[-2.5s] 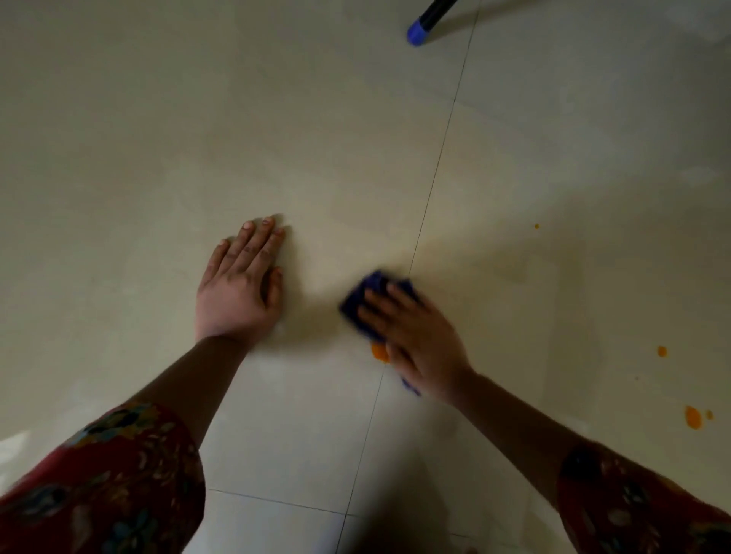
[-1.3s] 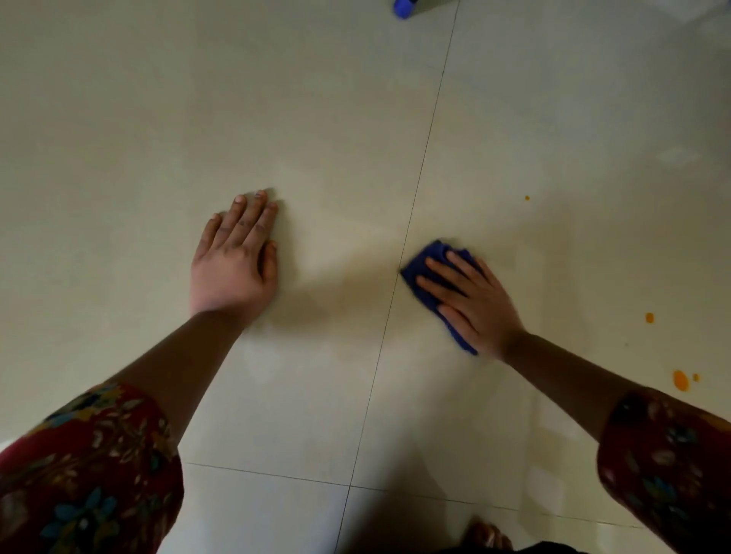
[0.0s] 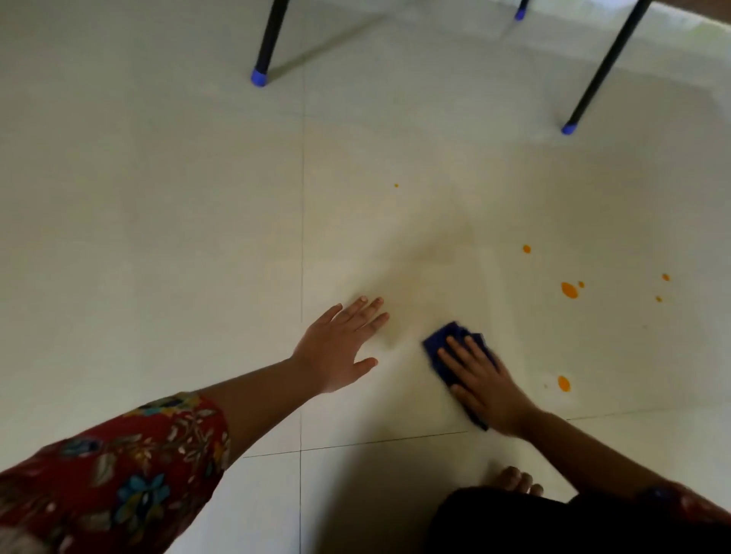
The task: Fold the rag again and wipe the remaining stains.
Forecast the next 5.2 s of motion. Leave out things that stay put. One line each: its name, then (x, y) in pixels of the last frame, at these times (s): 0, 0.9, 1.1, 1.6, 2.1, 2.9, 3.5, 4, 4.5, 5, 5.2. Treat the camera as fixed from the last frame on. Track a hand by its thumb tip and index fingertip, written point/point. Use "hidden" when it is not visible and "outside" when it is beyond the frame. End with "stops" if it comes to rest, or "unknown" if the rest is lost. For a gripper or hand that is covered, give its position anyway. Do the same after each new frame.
blue cloth rag: (460, 363) (529, 381) (530, 351) (537, 368) (566, 366) (606, 377) (663, 350) (687, 334) (689, 328) (695, 311) (648, 263)
left hand: (379, 354)/(387, 307) (464, 351)/(450, 307) (475, 356)/(476, 315) (479, 355)/(475, 317) (506, 340)/(501, 302) (552, 367)/(559, 320) (577, 323)/(592, 270) (573, 319)/(580, 261) stops
right hand: (454, 379)/(445, 344) (528, 403)/(516, 368) (518, 371)/(511, 338) (534, 390)/(521, 358) (565, 388)/(546, 359) (596, 390)/(586, 360) (651, 354)/(648, 333) (672, 328)/(677, 314) (670, 320)/(680, 309) (674, 303)/(686, 292) (634, 265)/(634, 250)

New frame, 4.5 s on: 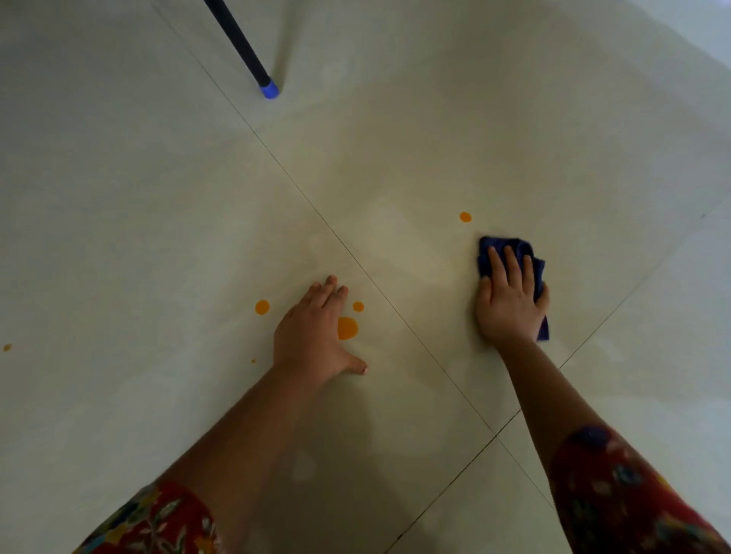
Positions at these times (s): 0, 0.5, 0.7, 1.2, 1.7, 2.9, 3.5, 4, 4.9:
blue cloth rag: (511, 274) (511, 244) (432, 218) (406, 270) (336, 329) (298, 285) (140, 355) (3, 379) outside
left hand: (369, 365)/(343, 276) (367, 366)/(343, 278) (369, 363)/(345, 275) (303, 372)/(272, 320) (240, 397)/(213, 349) (126, 417)/(98, 376) (55, 444)/(17, 416) (7, 469)/outside outside
right hand: (486, 278)/(494, 252) (485, 247)/(495, 222) (416, 232)/(413, 207) (385, 287)/(384, 253) (326, 348)/(318, 313) (283, 301)/(279, 270) (143, 382)/(114, 356) (3, 400)/outside outside

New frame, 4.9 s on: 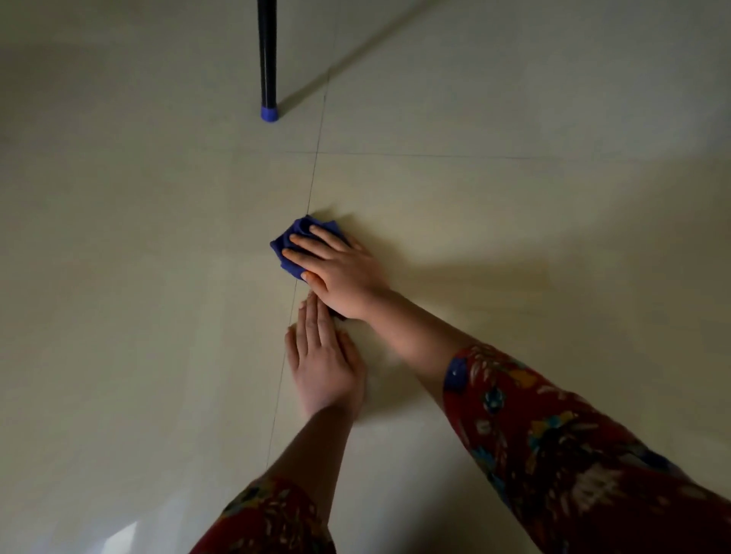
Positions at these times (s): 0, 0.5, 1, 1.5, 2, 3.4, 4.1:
blue cloth rag: (311, 251) (719, 292) (729, 324) (730, 447) (725, 395) (367, 299) (570, 405)
left hand: (337, 333)/(317, 300) (479, 359)/(470, 318) (643, 447)/(645, 377) (624, 516)/(605, 441) (533, 507)/(534, 442) (219, 494)/(208, 445) (310, 517)/(317, 466)
right hand: (306, 271)/(290, 249) (692, 297)/(702, 268) (713, 335)/(700, 303) (710, 460)/(708, 421) (685, 404)/(689, 364) (356, 322)/(347, 290) (541, 423)/(544, 377)

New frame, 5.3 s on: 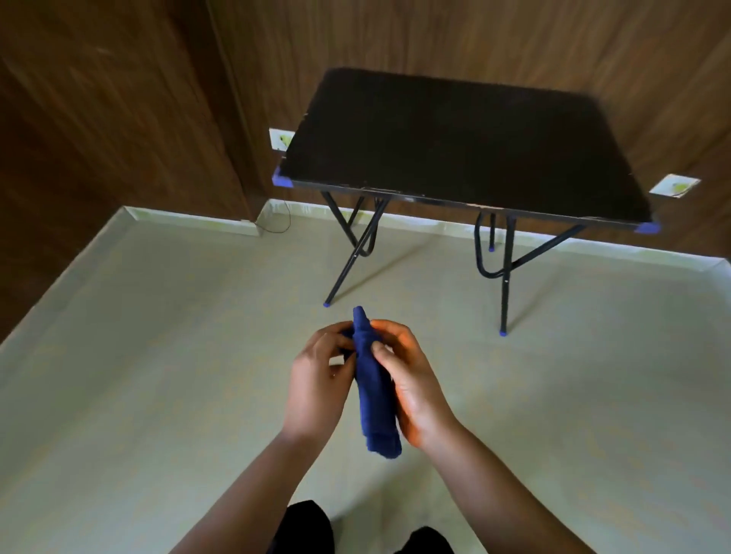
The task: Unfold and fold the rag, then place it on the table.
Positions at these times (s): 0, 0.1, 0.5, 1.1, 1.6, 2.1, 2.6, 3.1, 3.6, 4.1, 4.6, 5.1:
blue cloth rag: (376, 386) (389, 385) (499, 343) (639, 468) (650, 304) (506, 241) (452, 206) (438, 215) (420, 194) (431, 181) (428, 151) (417, 164)
left hand: (352, 360)/(364, 351) (362, 348)/(375, 339) (423, 310)/(424, 319) (527, 395)/(506, 368) (542, 321)/(520, 324) (403, 127)/(435, 183) (373, 161)/(373, 163) (348, 180)/(349, 174) (348, 161)/(351, 180) (363, 137)/(371, 127) (356, 98)/(357, 123) (398, 130)/(405, 145)
right hand: (373, 344)/(369, 331) (388, 340)/(387, 332) (558, 296)/(548, 297) outside outside (674, 165)/(590, 205) (587, 162)/(585, 159) (532, 190)/(527, 183) (508, 163)/(497, 172) (492, 171)/(492, 177) (538, 145)/(532, 137) (465, 118)/(456, 119)

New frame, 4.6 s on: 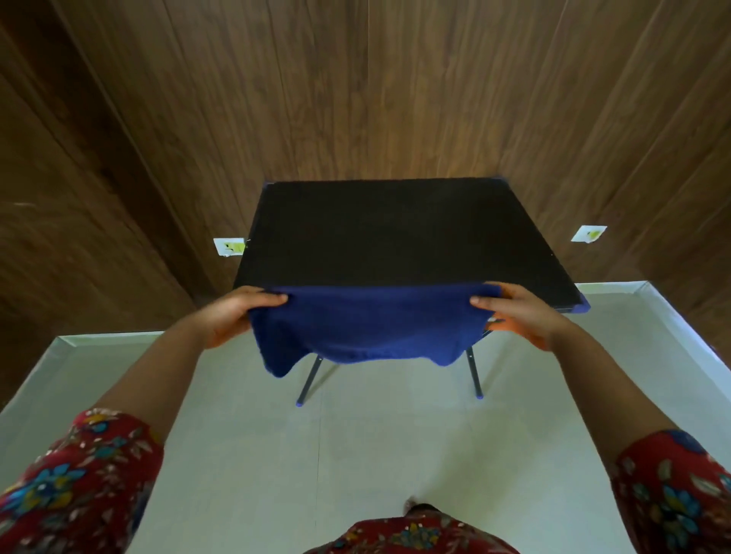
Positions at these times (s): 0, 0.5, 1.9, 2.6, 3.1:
blue cloth rag: (371, 323) (363, 335) (387, 344) (383, 275) (387, 240)
left hand: (293, 294)/(299, 300) (339, 306)/(348, 311) (368, 323)/(345, 299) (372, 241)/(367, 231) (353, 227)/(368, 237)
right hand: (468, 301)/(461, 295) (398, 290)/(390, 289) (412, 324)/(420, 301) (391, 260)/(384, 257) (405, 228)/(401, 217)

